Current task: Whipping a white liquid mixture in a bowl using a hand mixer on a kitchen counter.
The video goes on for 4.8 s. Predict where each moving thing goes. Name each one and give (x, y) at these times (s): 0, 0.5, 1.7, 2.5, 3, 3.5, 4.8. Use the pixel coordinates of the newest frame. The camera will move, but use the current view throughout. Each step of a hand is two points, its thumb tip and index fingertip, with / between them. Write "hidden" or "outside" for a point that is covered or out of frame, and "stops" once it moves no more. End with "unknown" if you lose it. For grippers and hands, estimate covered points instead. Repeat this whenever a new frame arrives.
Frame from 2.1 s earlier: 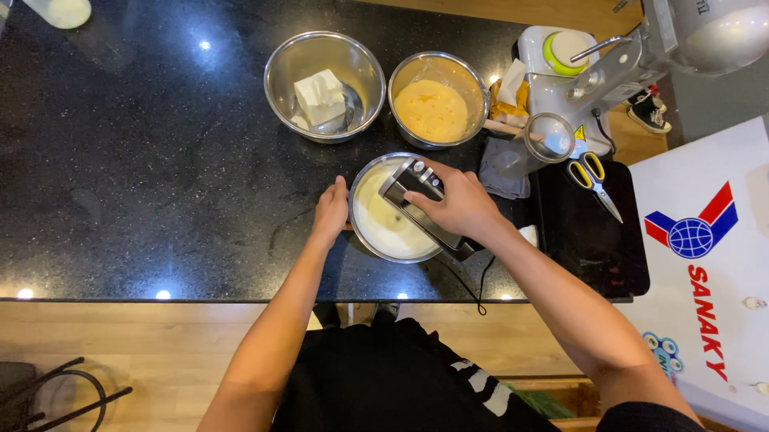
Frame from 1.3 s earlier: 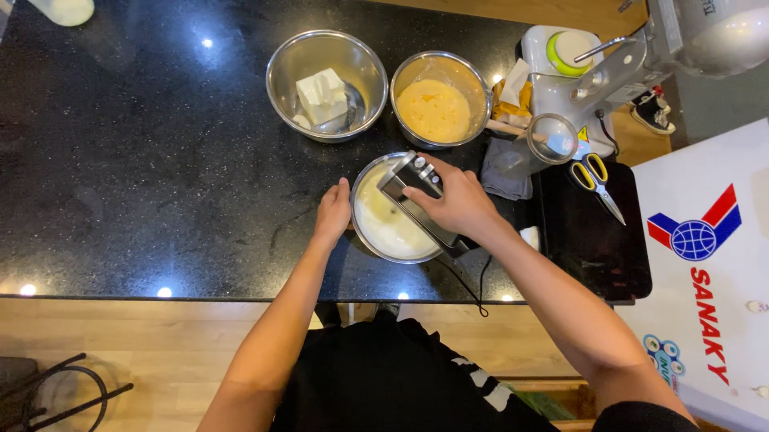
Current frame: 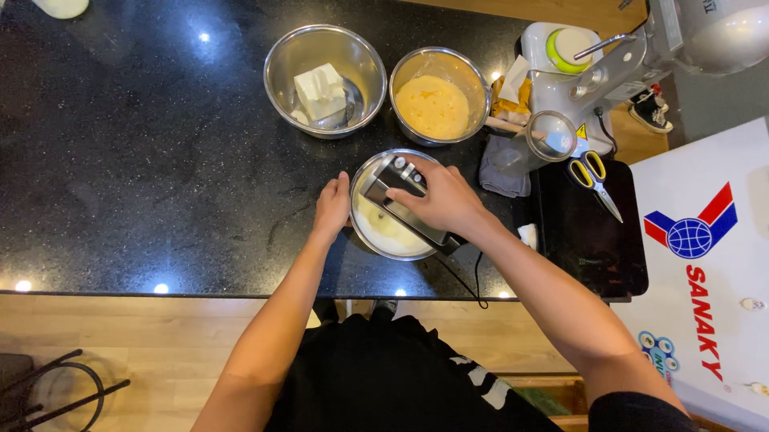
black and silver hand mixer: (406, 199) (409, 184) (412, 211) (399, 215) (425, 209) (401, 217) (405, 202)
left hand: (344, 173)/(353, 190) (341, 173)/(351, 190) (353, 283)/(374, 296) (329, 209)/(341, 218) (332, 220)/(346, 228) (333, 189)/(343, 209) (343, 232)/(375, 250)
right hand: (390, 197)/(400, 160) (392, 180)/(404, 139) (395, 208)/(405, 168) (381, 207)/(392, 169) (406, 201)/(421, 163) (386, 211)/(399, 175) (389, 198)/(401, 159)

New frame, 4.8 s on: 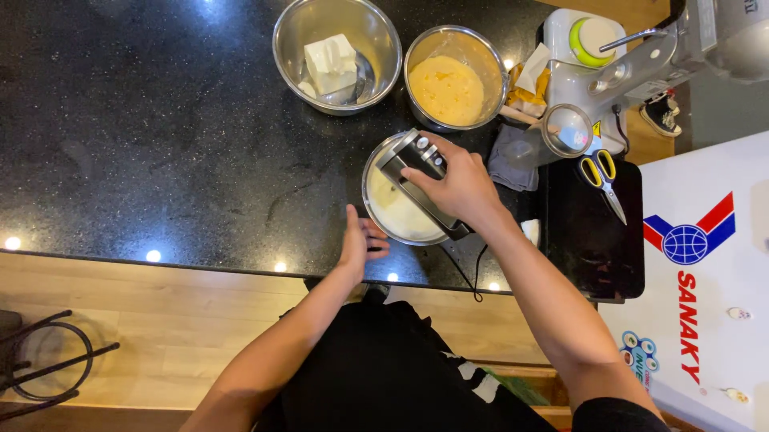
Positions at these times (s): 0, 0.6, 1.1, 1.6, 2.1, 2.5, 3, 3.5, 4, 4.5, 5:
black and silver hand mixer: (421, 181) (429, 200) (427, 177) (430, 195) (431, 179) (434, 195) (420, 185) (438, 191) (444, 203) (448, 203) (450, 207)
left hand: (349, 207)/(379, 227) (353, 143)/(365, 165) (349, 151)/(359, 178) (354, 190)/(371, 207) (349, 186)/(358, 201) (353, 170)/(361, 185) (357, 166)/(361, 183) (359, 167)/(363, 183) (361, 167)/(363, 182) (365, 159)/(364, 180) (360, 157)/(359, 179)
right hand: (405, 176)/(421, 136) (413, 194)/(428, 156) (410, 171)/(426, 134) (414, 191)/(428, 151) (415, 173)/(433, 136) (418, 188)/(432, 151) (400, 178)/(415, 140) (421, 182)/(440, 146) (428, 196)/(446, 159) (432, 195)/(452, 160) (436, 199)/(454, 163)

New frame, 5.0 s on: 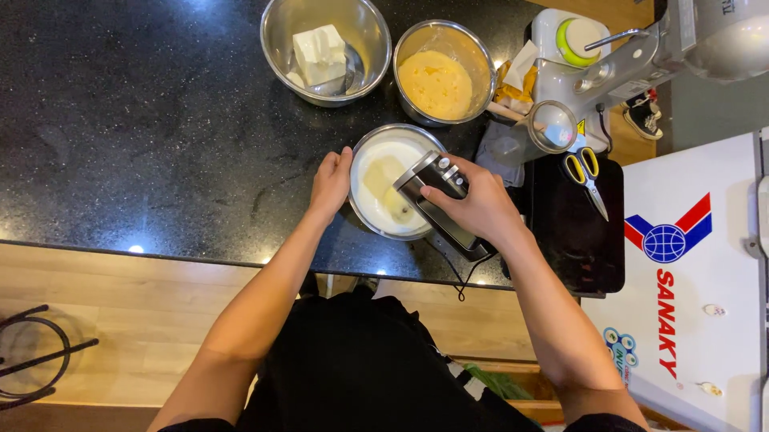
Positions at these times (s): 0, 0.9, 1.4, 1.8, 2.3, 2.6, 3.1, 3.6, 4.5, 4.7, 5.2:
right hand: (424, 193)/(443, 156) (420, 194)/(438, 158) (419, 192)/(438, 158) (429, 174)/(441, 155) (444, 163)/(436, 157) (446, 163)/(435, 161) (442, 173)/(438, 162) (424, 201)/(442, 159) (423, 200)/(438, 160) stops

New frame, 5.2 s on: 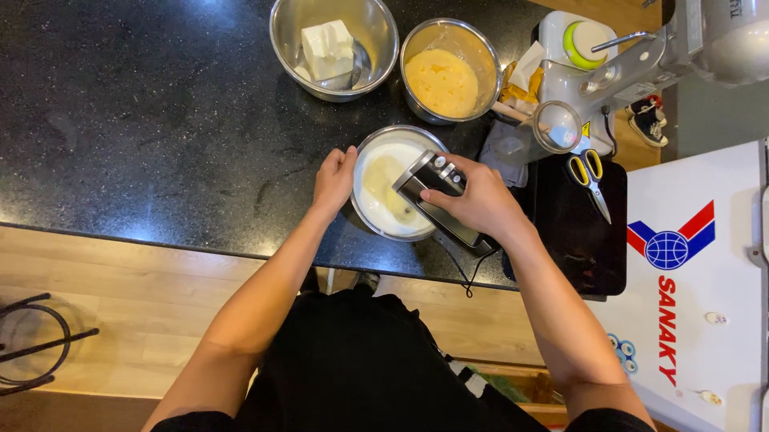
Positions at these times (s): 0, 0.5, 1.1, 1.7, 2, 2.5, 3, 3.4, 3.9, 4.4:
black and silver hand mixer: (439, 199) (429, 200) (433, 201) (431, 200) (411, 194) (408, 180) (419, 186) (410, 186) (417, 175) (441, 188)
left hand: (352, 148)/(349, 171) (306, 147)/(351, 165) (341, 164)/(338, 161) (311, 179)/(311, 183) (318, 186)/(335, 195) (371, 227)/(330, 162) (342, 203)/(325, 172) (334, 181)/(327, 174) (329, 181)/(327, 173) (343, 233)/(348, 239)
right hand: (424, 196)/(438, 158) (414, 194)/(427, 158) (419, 195)/(436, 159) (417, 194)/(433, 157) (398, 188)/(412, 150) (393, 173)/(404, 136) (405, 179)/(420, 142) (394, 178)/(407, 140) (401, 168)/(418, 132) (425, 182)/(443, 145)

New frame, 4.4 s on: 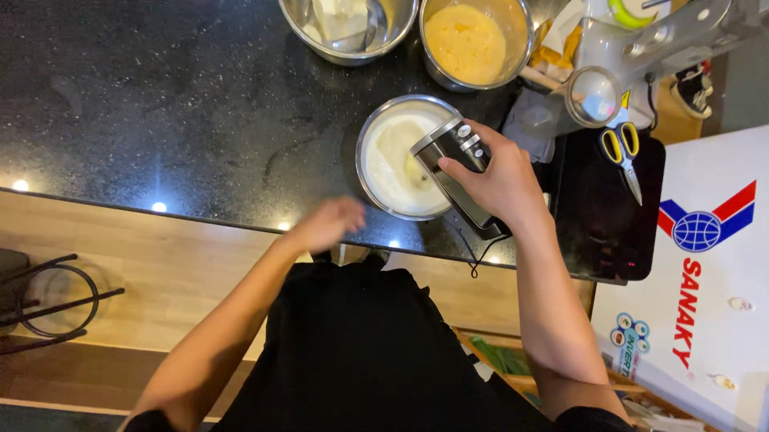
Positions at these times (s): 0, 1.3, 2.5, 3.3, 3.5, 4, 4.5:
black and silver hand mixer: (459, 172) (460, 179) (465, 184) (464, 184) (461, 185) (460, 185) (470, 185)
left hand: (357, 213)/(362, 218) (403, 276)/(413, 275) (360, 128)/(364, 143) (309, 137)/(363, 146) (304, 134)/(360, 137) (326, 113)/(348, 102) (357, 124)/(333, 105)
right hand: (442, 165)/(464, 125) (449, 184)/(455, 136) (445, 182)/(466, 134) (447, 186)/(465, 140) (443, 187)/(462, 142) (443, 186)/(461, 142) (452, 186)/(469, 144)

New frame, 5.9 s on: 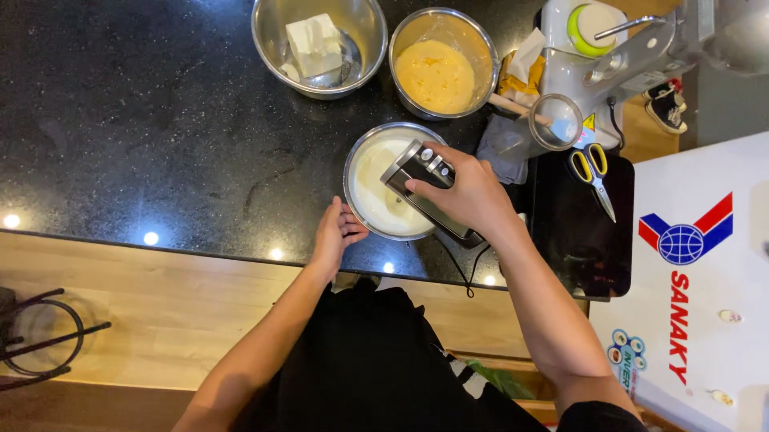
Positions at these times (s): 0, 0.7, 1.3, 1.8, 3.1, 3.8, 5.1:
black and silver hand mixer: (427, 188) (412, 178) (419, 186) (419, 188) (441, 185) (464, 175) (439, 192)
left hand: (336, 198)/(356, 210) (391, 142)/(400, 129) (401, 159)/(409, 145) (334, 124)/(384, 110) (431, 281)/(428, 282) (526, 135)/(518, 149) (373, 253)/(372, 254)
right hand: (409, 188)/(426, 146) (391, 186)/(410, 140) (400, 203)/(421, 153) (401, 202)/(421, 152) (430, 192)/(449, 153) (453, 188)/(458, 144) (424, 186)/(440, 142)

